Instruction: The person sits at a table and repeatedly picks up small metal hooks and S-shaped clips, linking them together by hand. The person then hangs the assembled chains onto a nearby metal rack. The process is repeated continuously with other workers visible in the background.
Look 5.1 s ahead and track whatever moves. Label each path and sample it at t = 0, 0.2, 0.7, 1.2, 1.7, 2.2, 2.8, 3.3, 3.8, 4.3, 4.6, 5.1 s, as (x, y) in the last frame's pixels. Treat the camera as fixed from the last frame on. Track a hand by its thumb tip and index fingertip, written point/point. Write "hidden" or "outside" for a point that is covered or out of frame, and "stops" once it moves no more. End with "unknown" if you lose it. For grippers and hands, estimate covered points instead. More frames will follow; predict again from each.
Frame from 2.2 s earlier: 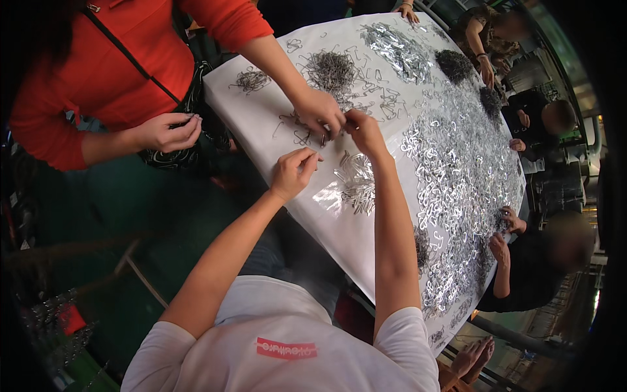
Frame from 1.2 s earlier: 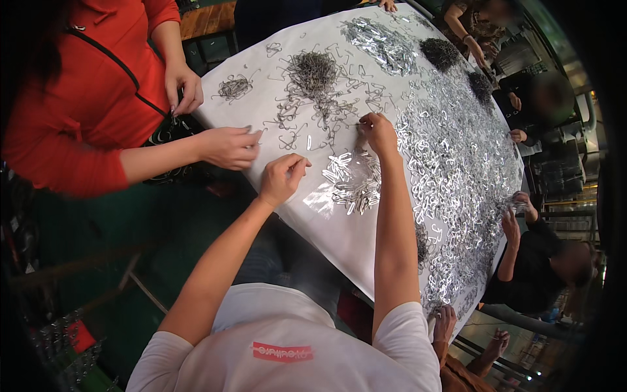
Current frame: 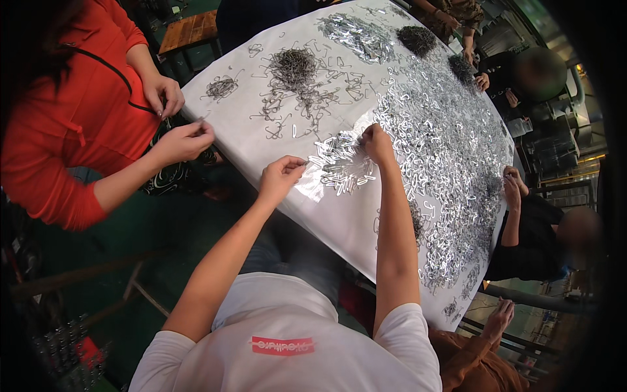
linked chain of metal hooks and clips: (307, 163) (307, 163) (307, 165) (307, 165) (311, 170) (327, 181) (329, 184) (332, 188) (337, 186) (316, 157) (296, 152) (272, 130)
flat silver clip: hidden hidden hidden hidden hidden hidden hidden hidden (319, 148) (316, 149) (294, 143) hidden
left hand: (303, 169)/(304, 163) (303, 169)/(304, 165) (303, 171)/(304, 167) (302, 171)/(303, 166) (307, 174)/(307, 171) (319, 180)/(324, 179) (320, 182)/(324, 183) (324, 185)/(327, 185) (316, 156)/(319, 150) (313, 150)/(313, 147) (291, 145)/(291, 144) (268, 135)/(267, 130)
right hand: (363, 136)/(366, 133) (366, 138)/(367, 133) (348, 135)/(351, 134) (350, 136)/(350, 134) (333, 162)/(332, 162) (335, 177)/(333, 173) (338, 179)/(336, 175) (343, 179)/(341, 179) (340, 183)/(340, 180) (316, 162)/(320, 162) (298, 158)/(303, 157) (298, 129)/(299, 124)

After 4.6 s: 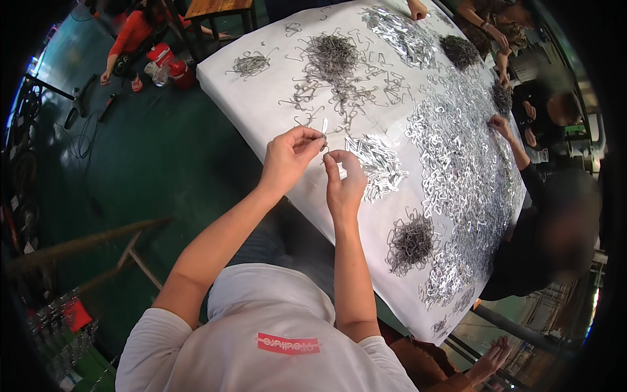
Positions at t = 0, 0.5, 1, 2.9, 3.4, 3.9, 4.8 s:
linked chain of metal hooks and clips: (325, 150) (304, 123) (301, 132) (359, 162) (353, 142) (338, 110) (354, 139)
flat silver clip: (324, 125) (324, 125) hidden hidden (357, 133) hidden hidden
left hand: (322, 143)/(321, 140) (299, 128)/(298, 122) (297, 138)/(295, 132) (325, 127)/(326, 121) (356, 129)/(356, 129) (332, 114)/(333, 110) (343, 142)/(346, 134)
right hand: (326, 157)/(331, 156) (329, 124)/(331, 118) (337, 121)/(338, 119) (361, 166)/(358, 166) (353, 148)/(354, 149) (340, 131)/(342, 127) (366, 133)/(360, 134)

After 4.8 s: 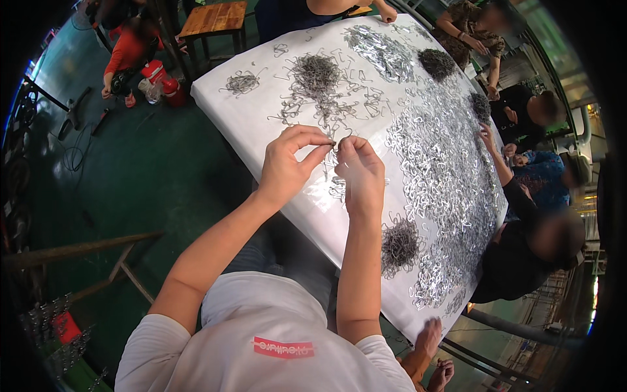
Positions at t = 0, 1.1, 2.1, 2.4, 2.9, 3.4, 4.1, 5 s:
linked chain of metal hooks and clips: (335, 146) (303, 229) (276, 206) (278, 214) (297, 224) (315, 240) (302, 229) (288, 210)
dark wire hook: hidden (288, 138) (291, 136) (305, 148) (298, 227) hidden hidden hidden
flat silver clip: hidden hidden hidden hidden hidden (335, 184) (310, 214) hidden
left hand: (326, 150)/(328, 142) (309, 181)/(308, 177) (277, 209)/(279, 203) (280, 217)/(281, 212) (292, 227)/(296, 217) (330, 188)/(333, 180) (308, 210)/(310, 206) (283, 215)/(286, 209)
right hand: (346, 140)/(341, 142) (312, 225)/(314, 227) (298, 137)/(298, 135) (308, 147)/(310, 146) (305, 225)/(307, 227) (320, 242)/(324, 242) (302, 230)/(306, 229) (306, 156)/(307, 153)

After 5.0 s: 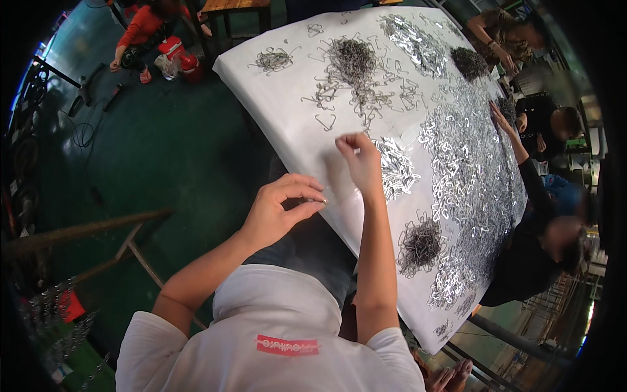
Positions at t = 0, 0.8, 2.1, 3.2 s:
linked chain of metal hooks and clips: (322, 202) (324, 215) (341, 231) (325, 219)
flat silver clip: hidden hidden (368, 183) (334, 187)
left hand: (316, 207)/(321, 201) (318, 219)/(322, 213) (358, 188)/(367, 176) (333, 186)/(334, 180)
right hand: (340, 144)/(340, 141) (359, 142)/(362, 141) (347, 234)/(352, 233) (331, 223)/(334, 219)

